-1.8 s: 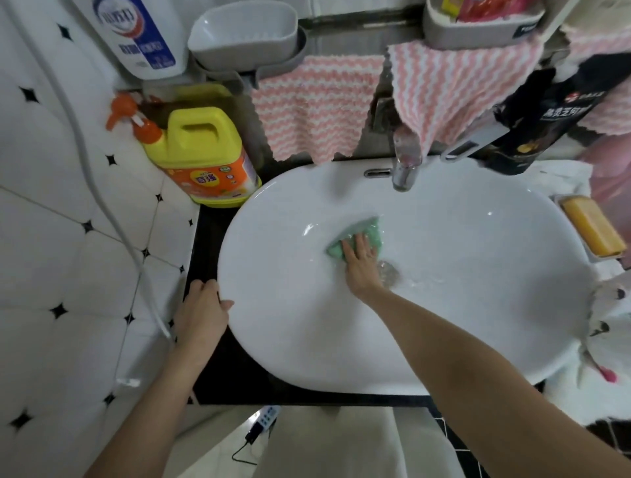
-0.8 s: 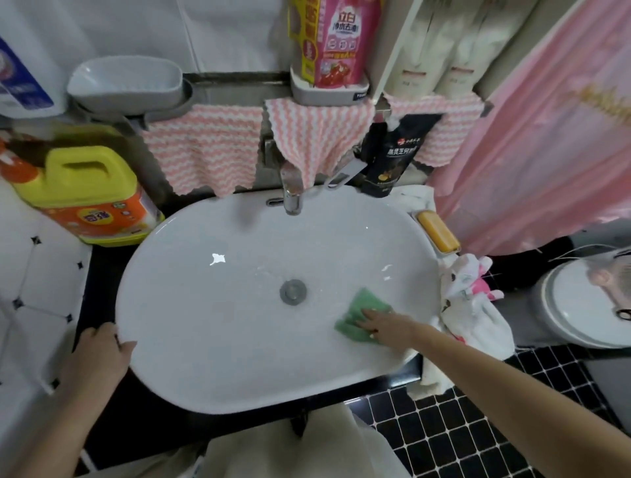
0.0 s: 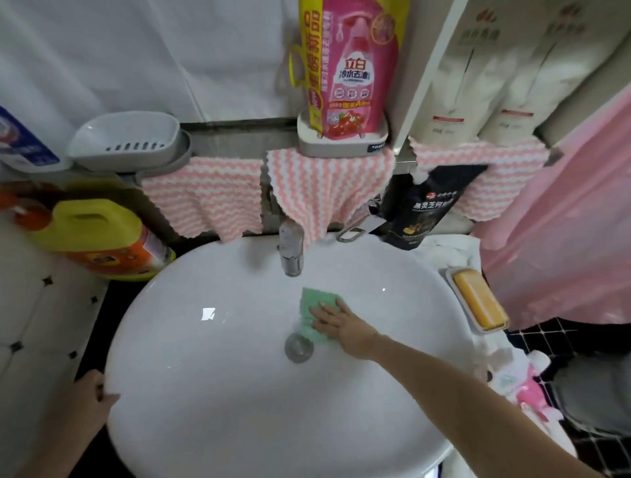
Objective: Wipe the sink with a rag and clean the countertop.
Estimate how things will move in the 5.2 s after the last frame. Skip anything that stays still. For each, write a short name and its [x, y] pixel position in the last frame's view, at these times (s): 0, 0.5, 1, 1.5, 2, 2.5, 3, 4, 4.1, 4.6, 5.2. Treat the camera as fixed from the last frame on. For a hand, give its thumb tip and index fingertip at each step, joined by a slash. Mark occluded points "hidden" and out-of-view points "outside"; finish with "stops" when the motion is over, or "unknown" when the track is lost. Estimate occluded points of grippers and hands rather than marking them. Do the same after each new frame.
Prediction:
green rag: [317, 311] [284, 282] [247, 286] [279, 398] [346, 391] [347, 403] [358, 424] hidden hidden hidden [280, 241]
left hand: [108, 413]/[97, 407] [110, 402]/[99, 400] [115, 399]/[102, 400] [204, 395]/[211, 356] [316, 344]/[306, 356] [285, 353]/[301, 334] [286, 352]/[300, 335] [235, 366]/[245, 364] [234, 367]/[243, 366] [235, 372]/[246, 374] [231, 273]/[256, 251]
right hand: [343, 338]/[316, 324] [302, 301]/[284, 288] [259, 300]/[239, 287] [289, 409]/[274, 390] [347, 425]/[338, 376] [339, 423]/[346, 418] [342, 443]/[350, 451] [317, 371]/[303, 370] [312, 366]/[306, 366] [308, 351]/[302, 347] [272, 265]/[279, 244]

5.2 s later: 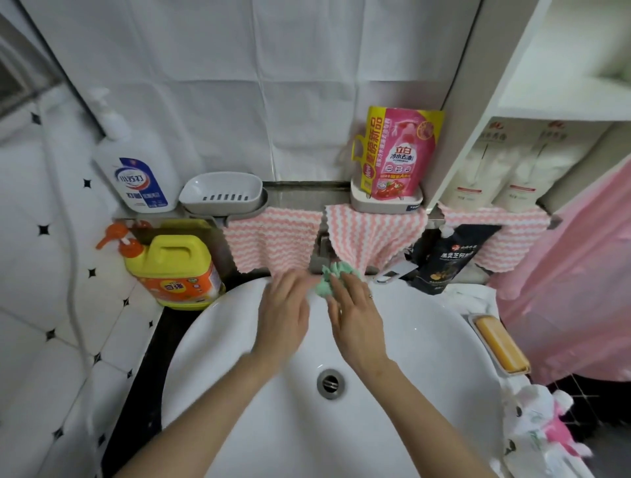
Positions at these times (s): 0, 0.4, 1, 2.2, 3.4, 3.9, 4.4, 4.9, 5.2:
green rag: [335, 277] [336, 259] [339, 258] [353, 287] [417, 281] [419, 280] [376, 342] [304, 314] [269, 313]
left hand: [300, 299]/[319, 283] [326, 231]/[324, 224] [331, 225]/[324, 224] [324, 229]/[326, 224] [319, 231]/[322, 214] [344, 236]/[324, 215] [329, 229]/[315, 207] [148, 420]/[160, 402] [150, 426]/[159, 419]
right hand: [329, 296]/[332, 280] [337, 270]/[332, 235] [324, 315]/[328, 280] [346, 276]/[335, 272] [421, 277]/[419, 283] [421, 272]/[418, 272] [381, 335]/[374, 337] [314, 320]/[336, 314] [256, 320]/[275, 318]

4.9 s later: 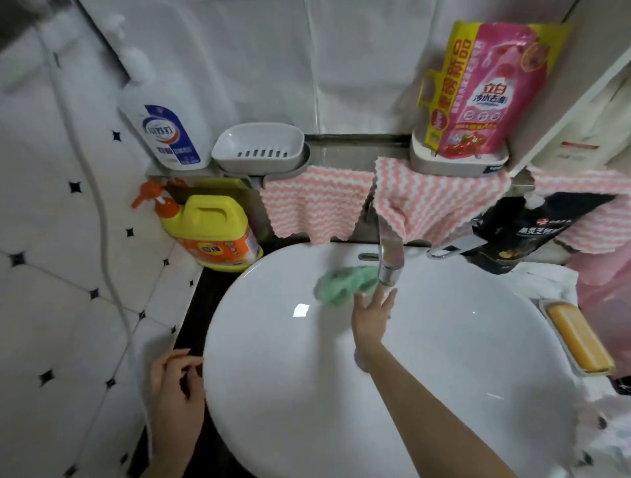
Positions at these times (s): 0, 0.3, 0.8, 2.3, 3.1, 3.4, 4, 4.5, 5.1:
green rag: [345, 284] [308, 280] [246, 353] [309, 315] [331, 406] [338, 435] [456, 353] [512, 314] [385, 326]
left hand: [191, 378]/[201, 363] [192, 385]/[201, 379] [213, 372]/[204, 352] [213, 367]/[208, 349] [260, 355]/[261, 339] [281, 353]/[286, 340] [290, 355]/[297, 344] [281, 358]/[289, 348] [273, 373]/[278, 366]
right hand: [356, 291]/[380, 286] [295, 287]/[314, 285] [266, 369]/[241, 359] [327, 330]/[320, 303] [345, 431]/[327, 414] [351, 459]/[336, 439] [420, 382]/[438, 348] [467, 341]/[500, 315] [400, 354]/[384, 331]

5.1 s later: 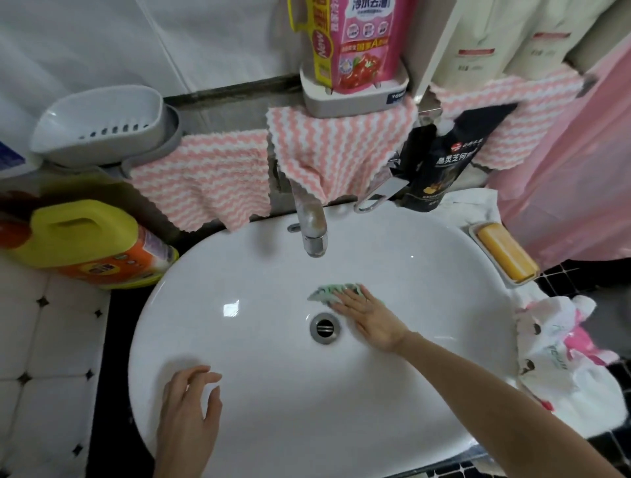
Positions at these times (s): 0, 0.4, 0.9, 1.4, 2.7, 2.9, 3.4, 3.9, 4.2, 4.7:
green rag: [333, 294] [369, 221] [236, 285] [294, 387] [346, 349] [352, 351] [383, 359] [375, 364] [347, 338] [331, 322]
left hand: [215, 389]/[221, 377] [204, 397]/[211, 383] [203, 398]/[214, 385] [223, 388]/[234, 377] [331, 361]/[327, 350] [338, 348]/[337, 345] [303, 344]/[317, 327] [314, 329]/[318, 316] [274, 355]/[285, 349] [247, 371]/[261, 358]
right hand: [354, 316]/[334, 299] [350, 253]/[366, 226] [249, 312]/[233, 287] [304, 394]/[299, 391] [339, 330]/[322, 343] [344, 330]/[324, 333] [367, 347]/[368, 341] [363, 371]/[352, 340] [323, 327]/[315, 319] [300, 302]/[302, 304]

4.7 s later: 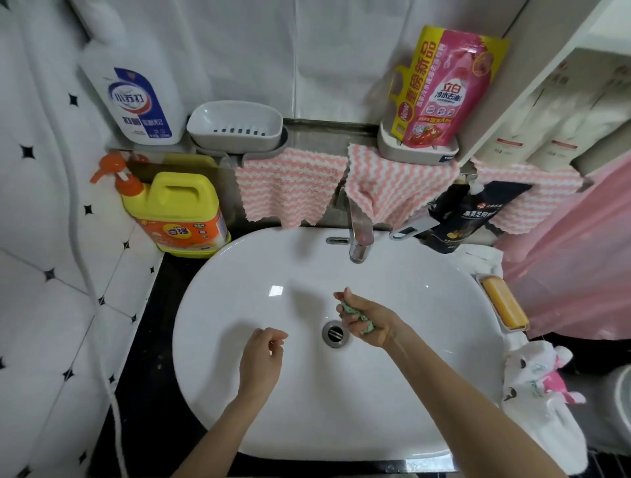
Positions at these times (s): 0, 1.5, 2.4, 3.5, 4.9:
green rag: [358, 317] hidden [354, 308] hidden [534, 342]
left hand: [271, 348]/[285, 339] [256, 349]/[277, 342] [269, 344]/[289, 338] [282, 340]/[292, 329] [480, 272]/[472, 267]
right hand: [339, 294]/[334, 299] [332, 287]/[345, 301] [352, 306]/[330, 297] [356, 308]/[351, 301] [523, 338]/[532, 336]

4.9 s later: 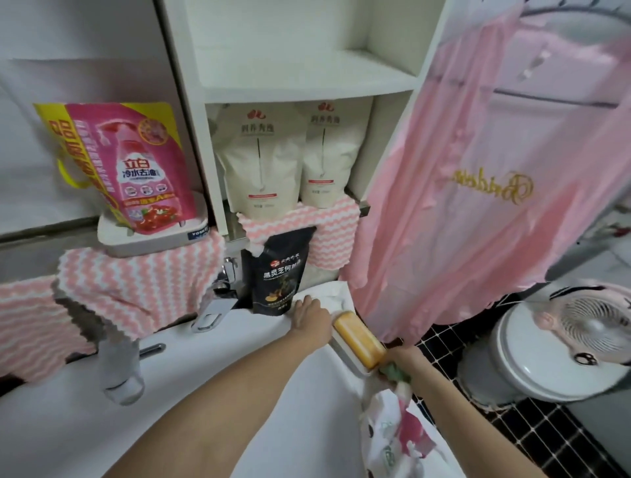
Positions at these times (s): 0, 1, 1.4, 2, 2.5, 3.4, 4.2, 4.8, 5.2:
green rag: [394, 374] [109, 274] [90, 249] [340, 449] [378, 386] [517, 155] [340, 12] outside outside
soap dish with yellow soap bar: [356, 342] outside [4, 268] outside stops
white and pink spouted refill pouch: [396, 434] [396, 434] [396, 434] [396, 434] [394, 431] [366, 120] outside outside outside
left hand: [325, 317]/[321, 312] outside outside [250, 462]/[247, 440] [374, 433]/[380, 407] [347, 213]/[300, 186] [277, 1]/outside [275, 43]/outside [274, 36]/outside
right hand: [386, 373]/[390, 369] [73, 320]/[86, 257] [76, 273]/[79, 225] [309, 448]/[311, 422] [376, 475]/[396, 466] [427, 167]/[491, 64] [310, 23]/outside outside outside

